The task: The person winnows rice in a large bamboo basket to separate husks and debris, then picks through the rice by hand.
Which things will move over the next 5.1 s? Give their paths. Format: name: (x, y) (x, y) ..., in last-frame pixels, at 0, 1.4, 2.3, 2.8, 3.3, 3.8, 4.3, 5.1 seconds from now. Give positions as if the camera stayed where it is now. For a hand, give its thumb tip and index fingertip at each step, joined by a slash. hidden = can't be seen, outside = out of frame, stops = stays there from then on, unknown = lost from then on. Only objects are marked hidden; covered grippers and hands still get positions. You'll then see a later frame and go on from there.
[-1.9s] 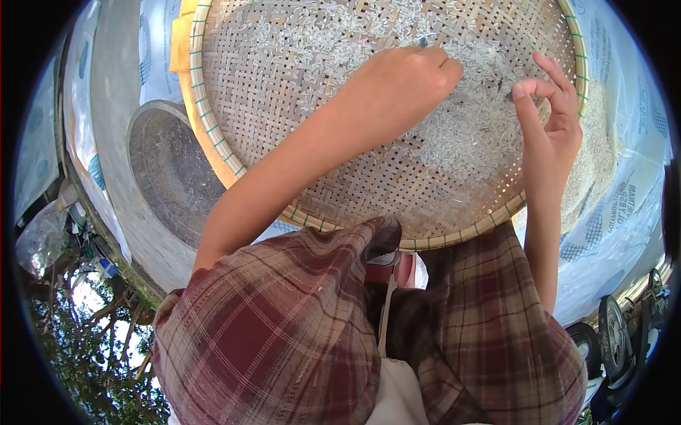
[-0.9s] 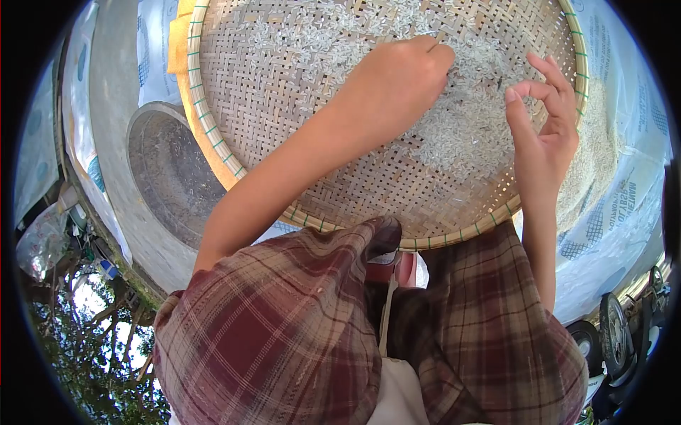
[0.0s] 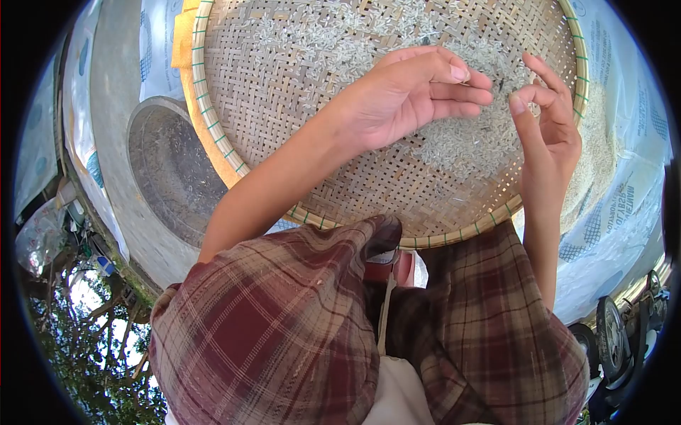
left hand: (458, 67)/(466, 75) (447, 81)/(446, 71) (434, 81)/(439, 68) (156, 130)/(158, 132) (278, 42)/(244, 14) (385, 78)/(388, 57) (409, 95)/(413, 83) (260, 84)/(263, 74)
right hand: (508, 100)/(512, 97) (502, 94)/(516, 73) (477, 106)/(489, 78) (448, 130)/(458, 82) (437, 94)/(456, 39) (422, 106)/(434, 47) stops

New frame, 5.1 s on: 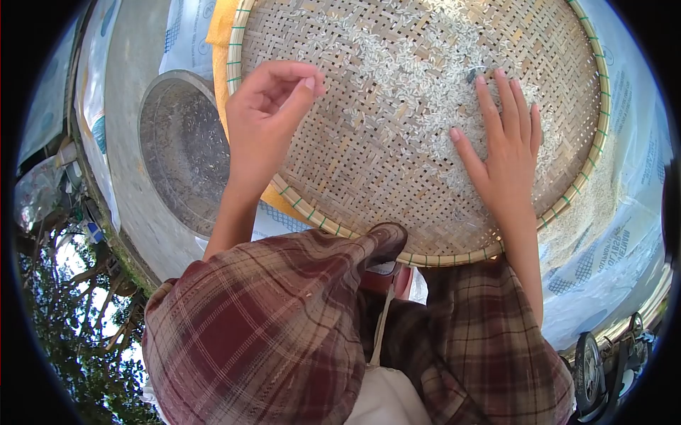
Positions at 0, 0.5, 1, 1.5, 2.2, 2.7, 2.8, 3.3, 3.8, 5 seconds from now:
left hand: (311, 81)/(315, 71) (278, 72)/(290, 51) (190, 145)/(183, 136) (345, 98)/(400, 62) (373, 61)/(376, 49) (371, 56)/(370, 40) (373, 55)/(373, 41) (353, 57)/(359, 50) (352, 51)/(359, 40) (200, 115)/(198, 108)

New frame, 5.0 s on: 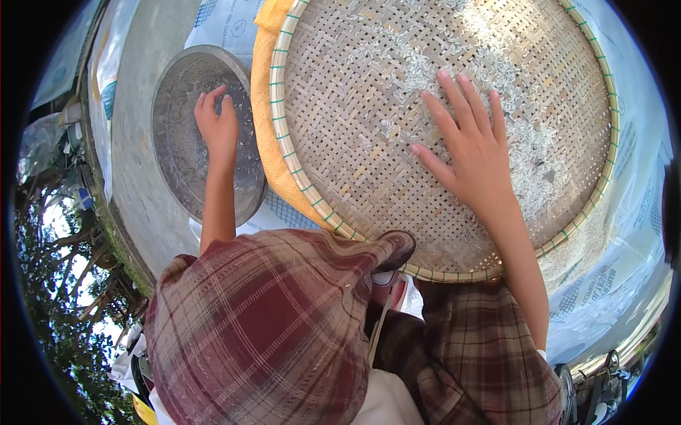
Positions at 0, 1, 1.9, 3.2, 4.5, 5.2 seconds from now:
left hand: (226, 97)/(224, 90) (444, 188)/(468, 146) (490, 38)/(493, 35) (239, 109)/(235, 110) (345, 26)/(347, 17) (343, 26)/(342, 18)
right hand: (418, 145)/(428, 96) (523, 155)/(559, 124) (489, 81)/(515, 44) (487, 114)/(512, 78) (366, 71)/(367, 24) (367, 71)/(371, 27)

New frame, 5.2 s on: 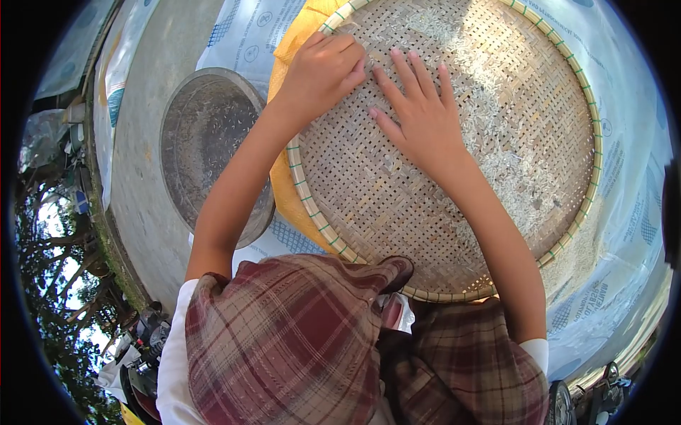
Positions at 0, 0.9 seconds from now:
left hand: (356, 66)/(356, 59) (288, 119)/(277, 111)
right hand: (375, 110)/(381, 70) (539, 198)/(570, 180)

